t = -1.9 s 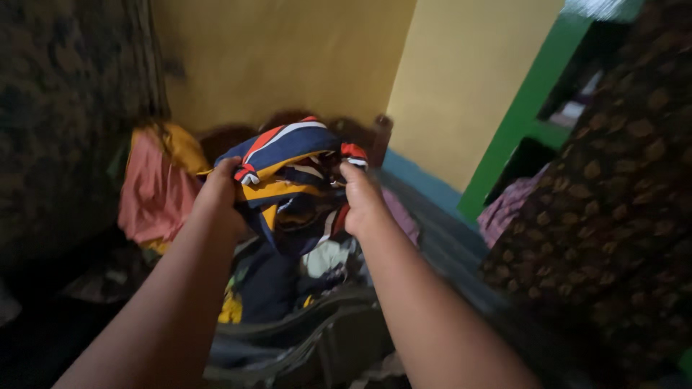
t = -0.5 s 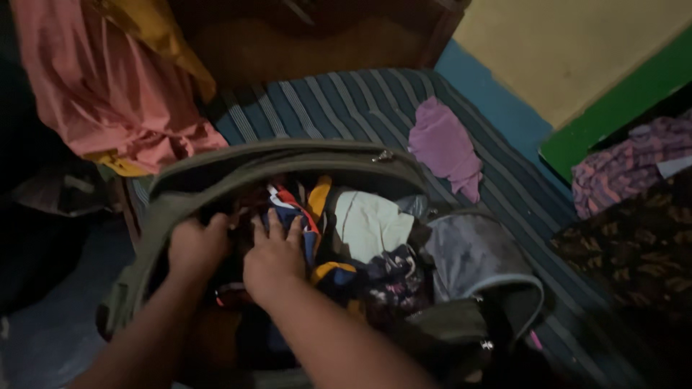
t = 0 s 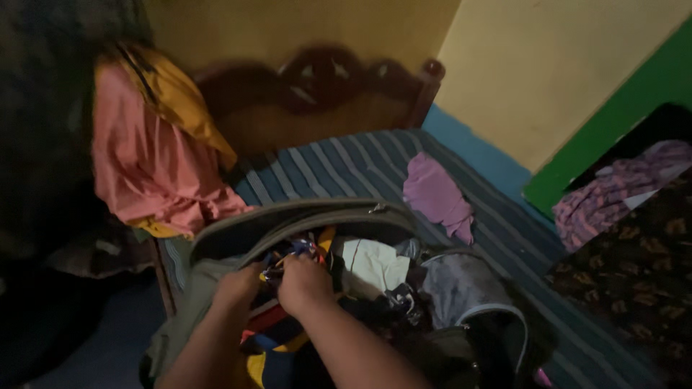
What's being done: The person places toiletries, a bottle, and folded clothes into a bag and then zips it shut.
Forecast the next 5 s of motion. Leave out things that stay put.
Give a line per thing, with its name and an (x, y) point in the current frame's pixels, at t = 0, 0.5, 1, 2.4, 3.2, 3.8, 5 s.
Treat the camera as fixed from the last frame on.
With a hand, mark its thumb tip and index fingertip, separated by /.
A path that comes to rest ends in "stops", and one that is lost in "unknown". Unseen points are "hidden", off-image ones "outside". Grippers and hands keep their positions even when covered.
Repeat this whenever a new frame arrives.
navy, yellow and red striped shirt: (283, 294) (315, 315) (315, 315) (315, 315) hidden hidden hidden
olive green duffel bag: (330, 313) (340, 294) (344, 350) stops
left hand: (263, 262)/(267, 268) (292, 197)/(293, 216) (533, 93)/(467, 173) outside outside outside unknown
right hand: (291, 280)/(290, 264) (358, 249)/(368, 219) outside unknown

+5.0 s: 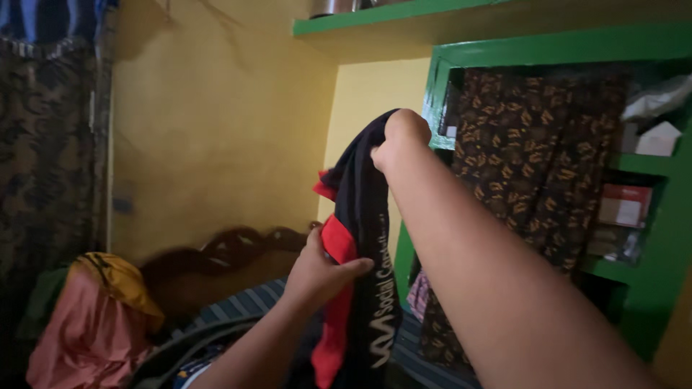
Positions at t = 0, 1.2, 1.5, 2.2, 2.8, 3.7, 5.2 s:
black polo shirt with red collar: (357, 265) (330, 261) (340, 247) (329, 227) (336, 236) (327, 264) (299, 259)
left hand: (361, 257)/(324, 229) (285, 223)/(289, 211) (254, 205)/(261, 189) (273, 163)/(285, 164) (335, 178)/(326, 170) (325, 167)/(329, 176) (262, 195)/(287, 206)
right hand: (399, 111)/(399, 111) (358, 162)/(357, 159) (356, 144)/(349, 137) (367, 141)/(368, 146) (363, 133)/(339, 147) (336, 175)/(353, 155) (337, 211)/(314, 212)

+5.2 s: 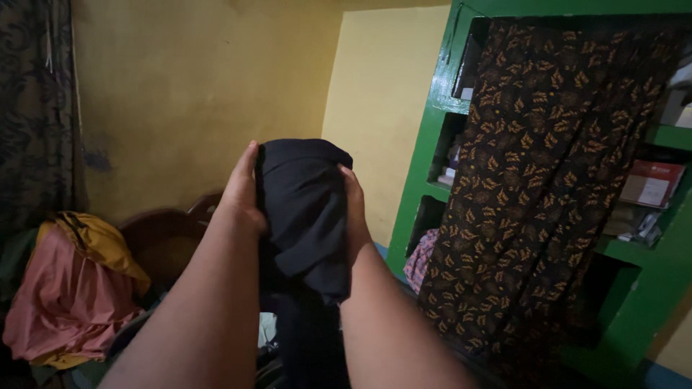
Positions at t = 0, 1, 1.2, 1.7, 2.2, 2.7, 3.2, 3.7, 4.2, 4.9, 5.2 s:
black polo shirt with red collar: (304, 221) (281, 212) (271, 213) (273, 234) (237, 261) (121, 234) (83, 232) (47, 239) (85, 253) (102, 227) (128, 221)
left hand: (256, 139)/(286, 156) (245, 158)/(238, 186) (232, 159)/(253, 182) (219, 174)/(248, 173) (188, 222)/(196, 229) (85, 199)/(77, 212) (6, 185)/(28, 195) outside/(22, 182) (1, 205)/(34, 208) (1, 188)/(63, 189) (57, 203)/(107, 201)
right hand: (346, 166)/(319, 166) (279, 182)/(298, 174) (282, 174)/(294, 168) (300, 185)/(277, 187) (261, 256)/(259, 209) (104, 308)/(166, 189) (89, 197)/(124, 194) (87, 193)/(60, 194) (154, 221)/(156, 210) (152, 201)/(122, 198) (165, 205)/(135, 198)

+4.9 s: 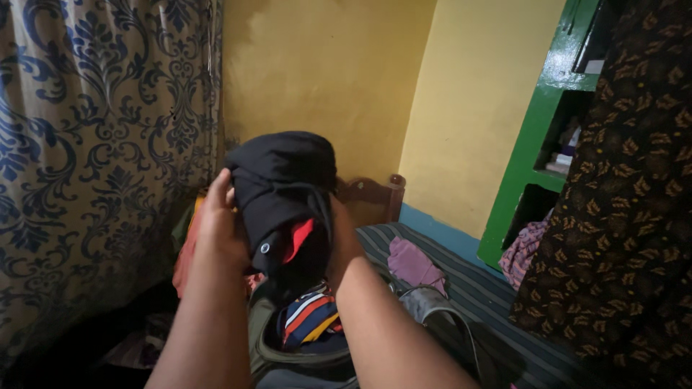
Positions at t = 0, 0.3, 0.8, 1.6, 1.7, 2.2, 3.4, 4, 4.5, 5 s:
black polo shirt with red collar: (284, 207) (297, 204) (337, 215) (345, 276) (334, 282) (314, 305) (313, 328) (314, 330) (320, 328) (320, 328)
olive green duffel bag: (324, 357) (324, 357) (324, 357) (324, 357) (324, 357) (324, 357) (324, 357) (324, 357) (351, 273) (452, 255)
left hand: (225, 175)/(256, 176) (246, 187)/(273, 187) (281, 201)/(296, 194) (322, 255)/(318, 258) (310, 263)/(307, 264) (296, 303)/(292, 293) (302, 345)/(292, 320) (302, 344)/(291, 321) (296, 296)/(288, 288) (344, 271)/(335, 264)
right hand: (321, 187)/(297, 184) (334, 191)/(309, 184) (366, 203)/(340, 202) (361, 256)/(363, 259) (349, 261)/(353, 262) (322, 300)/(327, 276) (322, 341)/(313, 325) (325, 347)/(313, 324) (328, 293)/(328, 285) (397, 252)/(396, 252)

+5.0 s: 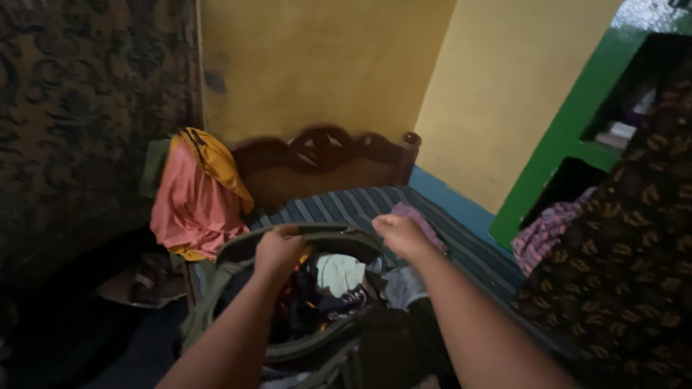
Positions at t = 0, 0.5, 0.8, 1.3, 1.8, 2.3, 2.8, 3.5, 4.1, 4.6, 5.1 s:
olive green duffel bag: (319, 313) (289, 344) (287, 339) (289, 338) (296, 339) (300, 337) (302, 338) (312, 336) (304, 332) (299, 327) (293, 341)
left hand: (302, 241)/(294, 230) (390, 333)/(383, 308) (399, 344)/(399, 321) (403, 338)/(398, 318) (388, 317)/(382, 319) (388, 323)/(386, 324) (315, 319)/(314, 319) (306, 320)/(305, 322) (211, 336)/(203, 340) (162, 377)/outside (210, 265)/(205, 261)
right hand: (373, 225)/(373, 225) (423, 338)/(418, 329) (409, 355)/(400, 339) (399, 329)/(401, 320) (412, 332)/(407, 329) (403, 330)/(397, 327) (362, 337)/(362, 308) (332, 329)/(325, 319) (251, 357)/(254, 327) (227, 351)/(241, 337) (307, 249)/(305, 260)

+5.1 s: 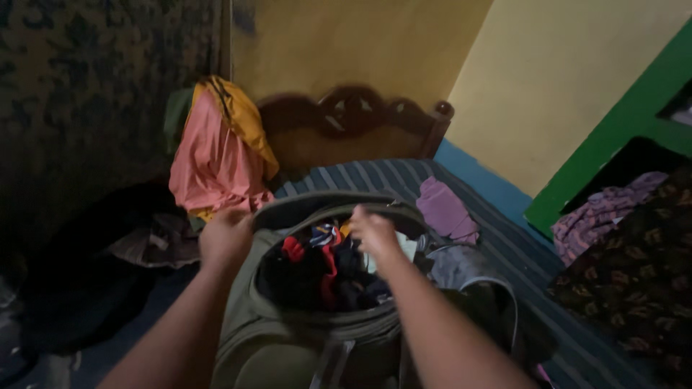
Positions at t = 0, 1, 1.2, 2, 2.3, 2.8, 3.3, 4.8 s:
olive green duffel bag: (341, 308) (421, 309) (421, 309) (413, 309) (386, 300) (386, 299) (382, 298) (404, 310)
left hand: (250, 217)/(242, 213) (339, 166)/(327, 165) (373, 173)/(361, 175) (355, 192)/(350, 202) (311, 205)/(317, 213) (369, 227)/(353, 220) (367, 254)/(359, 251) (385, 257)/(376, 250)
right hand: (357, 209)/(351, 221) (445, 154)/(424, 164) (453, 181)/(435, 189) (426, 244)/(423, 228) (400, 261)/(386, 255) (423, 270)/(418, 272) (423, 269)/(423, 270) (378, 241)/(371, 228)

